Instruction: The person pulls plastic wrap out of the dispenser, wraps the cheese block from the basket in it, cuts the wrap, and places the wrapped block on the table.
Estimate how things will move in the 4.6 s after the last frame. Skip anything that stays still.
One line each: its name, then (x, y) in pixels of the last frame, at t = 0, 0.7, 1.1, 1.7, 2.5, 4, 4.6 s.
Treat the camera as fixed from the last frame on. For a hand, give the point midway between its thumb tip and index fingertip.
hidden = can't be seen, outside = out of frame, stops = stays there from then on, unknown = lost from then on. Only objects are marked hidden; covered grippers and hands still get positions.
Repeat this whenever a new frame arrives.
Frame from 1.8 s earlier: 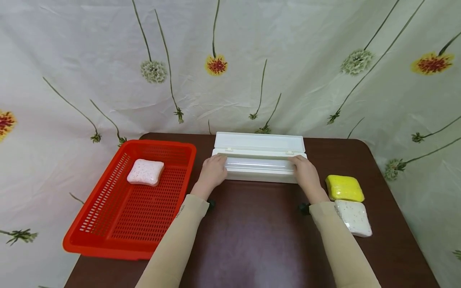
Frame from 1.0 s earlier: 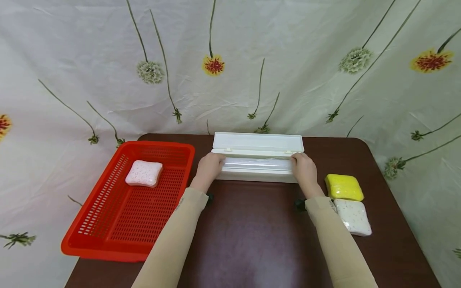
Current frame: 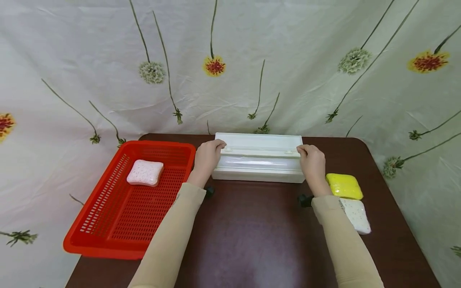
clear plastic wrap sheet: (260, 154) (265, 138) (266, 130) (272, 123) (276, 156) (265, 223) (264, 222)
left hand: (216, 145) (214, 113) (211, 95) (210, 82) (210, 148) (214, 266) (210, 267)
right hand: (288, 148) (302, 116) (313, 94) (330, 80) (344, 143) (297, 268) (293, 266)

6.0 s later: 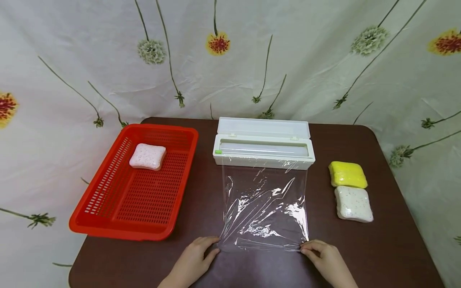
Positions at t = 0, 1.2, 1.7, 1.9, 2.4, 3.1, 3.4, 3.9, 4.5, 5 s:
pinkish-white speckled cheese block: (148, 156) (148, 156) (148, 156) (148, 156) (148, 156) (151, 156) (152, 155) (155, 155) (165, 142) (225, 170)
left hand: (210, 243) (212, 223) (187, 191) (169, 173) (132, 145) (139, 154) (143, 158) (145, 156) (153, 141) (212, 170)

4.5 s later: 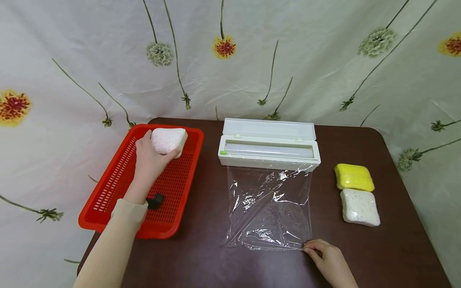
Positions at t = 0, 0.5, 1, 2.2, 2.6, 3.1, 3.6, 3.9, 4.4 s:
pinkish-white speckled cheese block: (169, 142) (228, 170) (264, 198) (266, 205) stops
clear plastic wrap sheet: (269, 208) (269, 208) (269, 207) (269, 207) (268, 207) (269, 207) (269, 203) (269, 201) (270, 197)
left hand: (157, 141) (215, 171) (252, 198) (257, 206) (240, 211) (227, 238) (219, 228) (217, 221) (221, 206)
right hand: (294, 248) (293, 248) (293, 248) (293, 248) (293, 248) (293, 247) (300, 245) (303, 241) (305, 224)

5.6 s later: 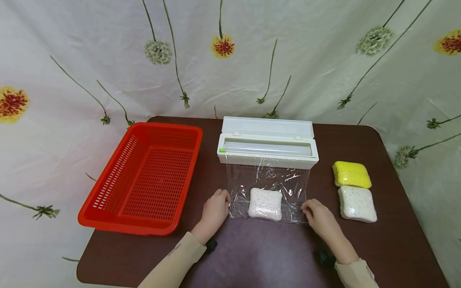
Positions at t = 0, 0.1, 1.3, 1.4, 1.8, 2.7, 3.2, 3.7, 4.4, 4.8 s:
pinkish-white speckled cheese block: (265, 204) (265, 204) (265, 204) (265, 204) (265, 204) (264, 200) (265, 188) (266, 177) (268, 171) (267, 171)
clear plastic wrap sheet: (267, 194) (267, 193) (267, 194) (267, 194) (268, 194) (268, 191) (270, 184) (271, 179) (272, 172) (272, 172)
left hand: (219, 201) (220, 201) (236, 211) (235, 212) (229, 209) (223, 205) (225, 183) (228, 166) stops
right hand: (294, 209) (293, 209) (281, 220) (281, 220) (286, 219) (298, 214) (301, 197) (297, 179) (296, 166) (297, 165)

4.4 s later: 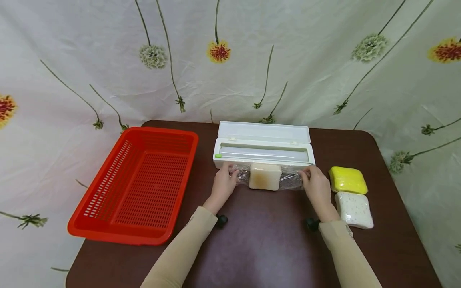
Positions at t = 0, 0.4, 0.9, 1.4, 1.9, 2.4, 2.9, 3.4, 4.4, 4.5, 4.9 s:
small green slide cutter: (218, 155) (218, 155) (218, 155) (218, 155) (218, 155) (218, 155) (218, 155) (218, 156) (224, 156) (225, 157) (231, 157)
left hand: (228, 169) (226, 170) (223, 168) (227, 162) (229, 160) (223, 159) (221, 155) stops
right hand: (293, 172) (293, 170) (295, 170) (293, 165) (292, 164) (289, 162) (237, 155) (211, 157) (217, 158) (218, 158) (224, 159)

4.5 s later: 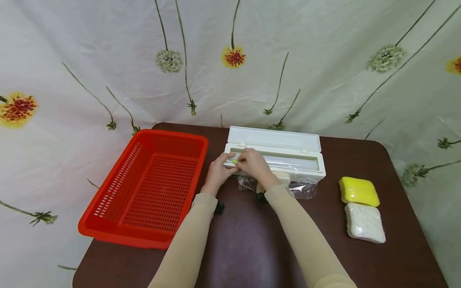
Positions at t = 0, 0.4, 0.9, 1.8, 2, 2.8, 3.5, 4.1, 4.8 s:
small green slide cutter: (235, 162) (241, 162) (263, 164) (298, 168) (298, 168) (321, 172) stops
left hand: (229, 161) (229, 161) (229, 162) (230, 161) (229, 161) (230, 161) (230, 161) (229, 168) (234, 173)
right hand: (227, 162) (234, 163) (256, 166) (289, 171) (291, 171) (312, 173) (318, 170) (304, 178) (297, 179)

